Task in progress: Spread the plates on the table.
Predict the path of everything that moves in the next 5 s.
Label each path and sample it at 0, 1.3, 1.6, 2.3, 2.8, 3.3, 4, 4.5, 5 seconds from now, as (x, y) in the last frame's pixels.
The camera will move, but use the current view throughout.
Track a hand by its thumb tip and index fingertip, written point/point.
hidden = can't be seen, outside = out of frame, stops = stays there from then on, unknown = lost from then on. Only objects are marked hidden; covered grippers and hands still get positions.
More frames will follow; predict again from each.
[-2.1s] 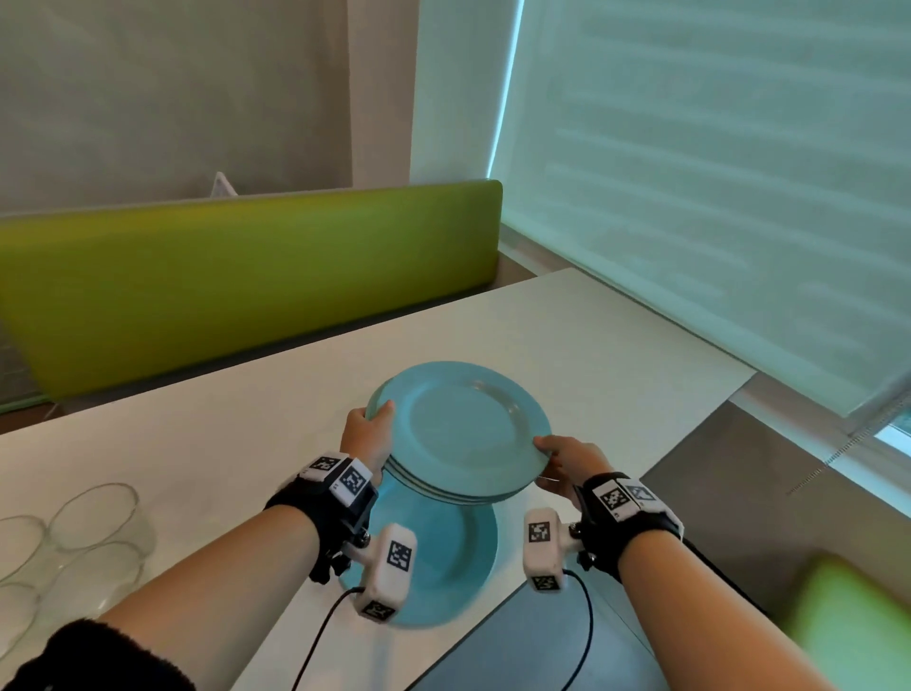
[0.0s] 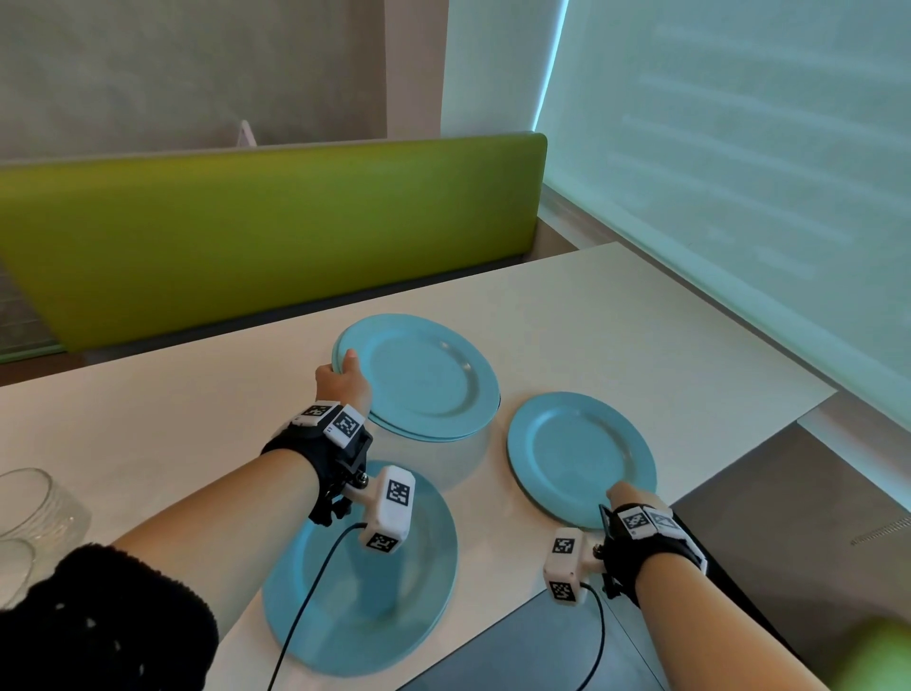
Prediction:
light blue plate: (417, 373) (331, 362) (352, 368) (324, 364) (315, 362) stops
light blue plate: (417, 382) (201, 365) (171, 361) (152, 363) (153, 364) (219, 358) (447, 337) (468, 330) (486, 324)
left hand: (346, 350)/(335, 370) (90, 339)/(116, 362) (46, 344)/(70, 365) (19, 356)/(48, 375) (21, 356)/(48, 374) (92, 342)/(120, 360) (302, 331)/(306, 348) (304, 340)/(306, 351) (316, 337)/(317, 344)
right hand: (613, 480)/(615, 488) (371, 383)/(375, 379) (379, 396)/(384, 388) (328, 391)/(341, 398) (312, 390)/(328, 392) (316, 373)/(325, 381) (484, 362)/(485, 361) unknown

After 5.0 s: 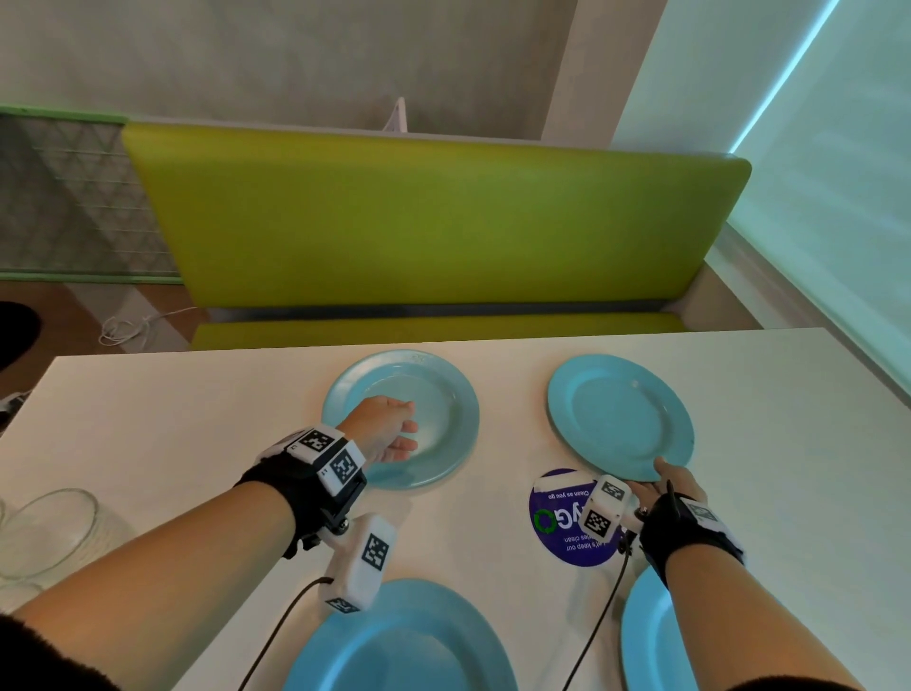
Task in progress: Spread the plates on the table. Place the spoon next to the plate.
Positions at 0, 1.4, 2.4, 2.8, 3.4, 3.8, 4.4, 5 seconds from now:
left hand: (412, 402)/(411, 410) (412, 401)/(412, 408) (376, 455)/(378, 462) (204, 662)/(203, 672) outside outside outside outside
right hand: (645, 460)/(641, 464) (632, 452)/(635, 459) (597, 507)/(592, 516) (421, 667)/(406, 685) outside outside outside outside

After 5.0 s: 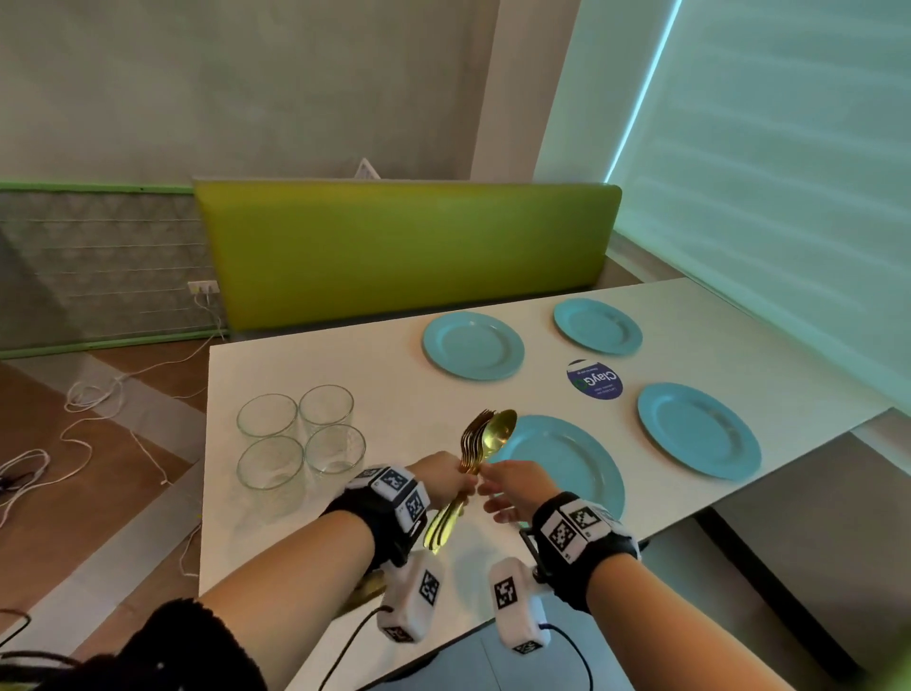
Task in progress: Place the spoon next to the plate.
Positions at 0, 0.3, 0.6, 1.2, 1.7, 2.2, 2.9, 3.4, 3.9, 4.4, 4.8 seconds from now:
bunch of gold cutlery: (467, 467) (513, 460) (522, 441) (532, 435) (524, 428) (530, 430) (527, 435) (550, 417) (589, 414) (579, 386) (602, 384)
gold spoon: hidden hidden (588, 433) (625, 459) (610, 456) (607, 457) (605, 451) (624, 455) stops
gold spoon: hidden hidden hidden hidden hidden hidden hidden hidden hidden (687, 395) (721, 417)
left hand: (475, 481)/(475, 495) (525, 467)/(526, 475) (539, 442)/(545, 445) (556, 425)/(567, 429) (549, 419)/(562, 422) (555, 418)/(567, 421) (551, 423)/(562, 426) (572, 407)/(579, 411) (613, 406)/(616, 406) (604, 373)/(613, 375) (629, 371)/(638, 370)
right hand: (482, 465)/(479, 478) (528, 453)/(526, 463) (582, 437)/(583, 444) (625, 460)/(624, 466) (614, 458)/(614, 466) (612, 456)/(613, 465) (613, 450)/(612, 461) (610, 416)/(612, 423) (613, 400)/(616, 400) (703, 379)/(704, 384) (742, 399)/(744, 410)

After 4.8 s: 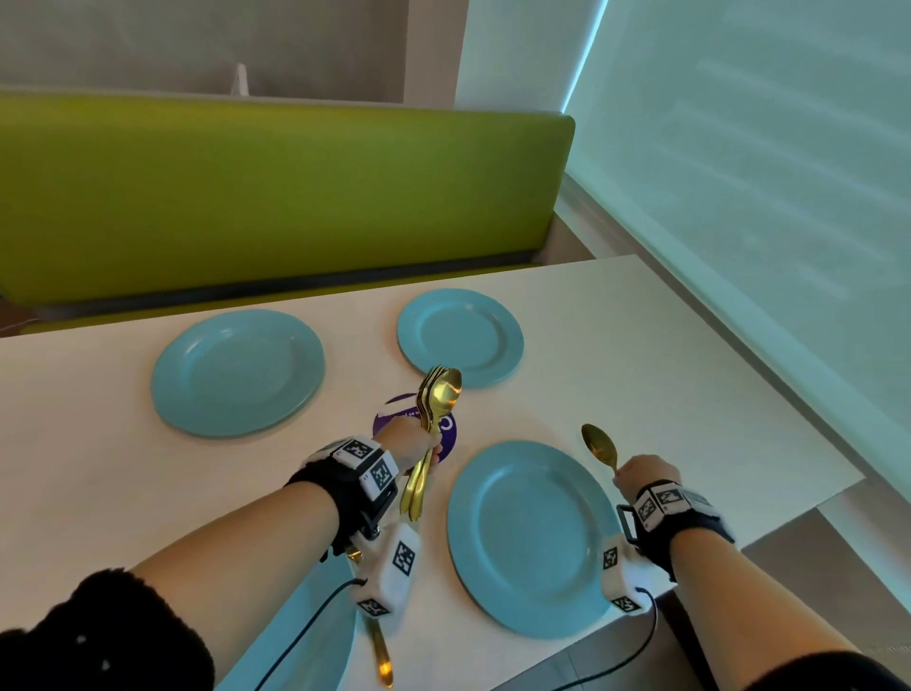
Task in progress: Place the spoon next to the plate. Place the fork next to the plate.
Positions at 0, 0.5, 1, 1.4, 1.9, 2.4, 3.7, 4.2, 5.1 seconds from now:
bunch of gold cutlery: (427, 435) (430, 437) (437, 437) (425, 457) (324, 510) (299, 471) (359, 355) (358, 358) (305, 400)
gold spoon: (618, 473) (604, 484) (604, 489) (603, 468) stops
gold spoon: hidden hidden hidden hidden hidden (430, 420) (524, 326) (517, 318) (522, 329)
left hand: (438, 437)/(441, 444) (440, 439)/(443, 443) (448, 439)/(452, 447) (437, 466)/(436, 471) (360, 530)/(350, 531) (321, 489)/(308, 486) (372, 364)/(372, 362) (376, 365)/(374, 362) (332, 412)/(317, 408)
right hand: (625, 477)/(628, 490) (617, 483)/(624, 499) (615, 481)/(620, 501) (490, 435)/(482, 429) (362, 501)/(364, 502) (438, 408)/(435, 413) (530, 335)/(536, 335) (525, 303)/(525, 320) (328, 402)/(324, 410)

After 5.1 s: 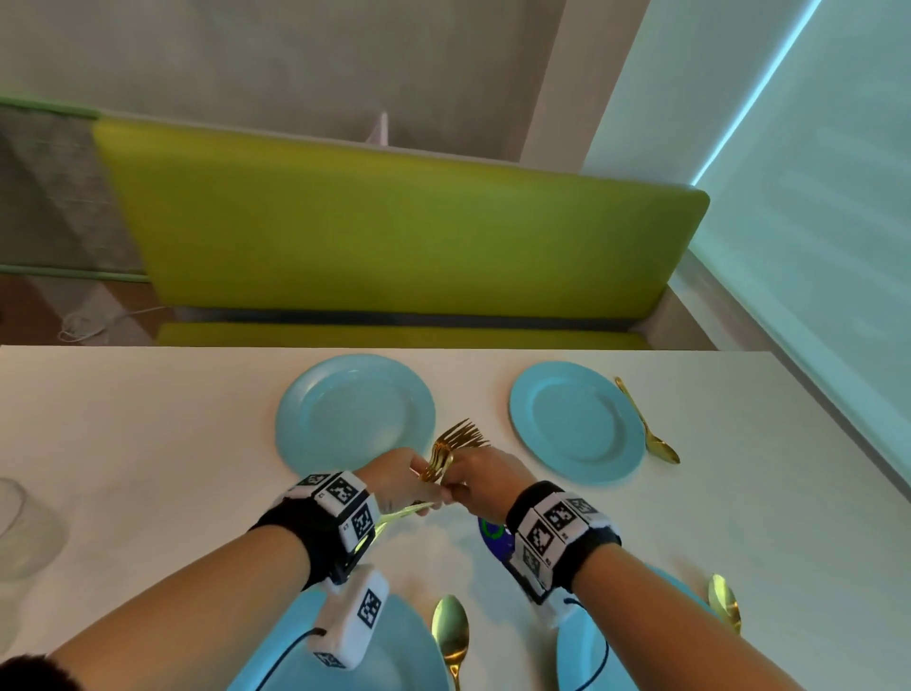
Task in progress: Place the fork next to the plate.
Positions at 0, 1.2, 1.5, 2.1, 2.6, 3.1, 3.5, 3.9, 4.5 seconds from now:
bunch of gold cutlery: (424, 477) (328, 432) (335, 433) (357, 442) (354, 416) (364, 415) (365, 413) (365, 414) (350, 416)
gold fork: hidden hidden hidden hidden (450, 435) (497, 426) (497, 419) stops
left hand: (449, 495)/(436, 489) (323, 438)/(337, 435) (334, 440)/(349, 437) (360, 460)/(371, 464) (364, 438)/(360, 428) (368, 417)/(372, 409) (369, 417)/(374, 411) (369, 417)/(373, 409) (352, 421)/(358, 411)
right hand: (446, 484)/(438, 488) (441, 418)/(443, 422) (446, 418)/(447, 427) (382, 439)/(370, 442) (466, 429)/(462, 437) (505, 427)/(508, 439) (505, 425)/(510, 429) (511, 425)/(517, 429) (447, 418)/(453, 419)

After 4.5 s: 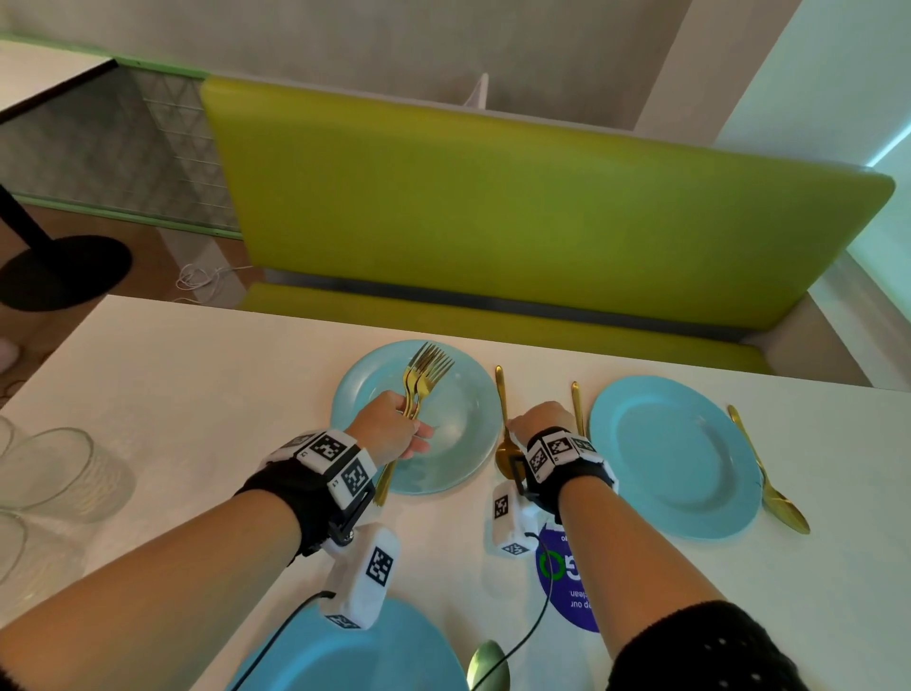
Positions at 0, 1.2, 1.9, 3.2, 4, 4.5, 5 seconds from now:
bunch of gold cutlery: (408, 413) (386, 445) (125, 576) (168, 389) (183, 378) (195, 382) (197, 380)
gold fork: hidden hidden hidden (298, 413) (319, 396) stops
left hand: (409, 419)/(417, 408) (389, 452)/(402, 460) (144, 624)/(138, 646) (166, 385)/(190, 382) (188, 374)/(200, 373) (199, 377)/(212, 374) (201, 375)/(215, 371)
right hand: (515, 427)/(521, 428) (477, 422)/(477, 427) (138, 606)/(166, 587) (310, 394)/(307, 410) (311, 397)/(332, 398) (316, 395)/(334, 383) (326, 390)/(324, 399)

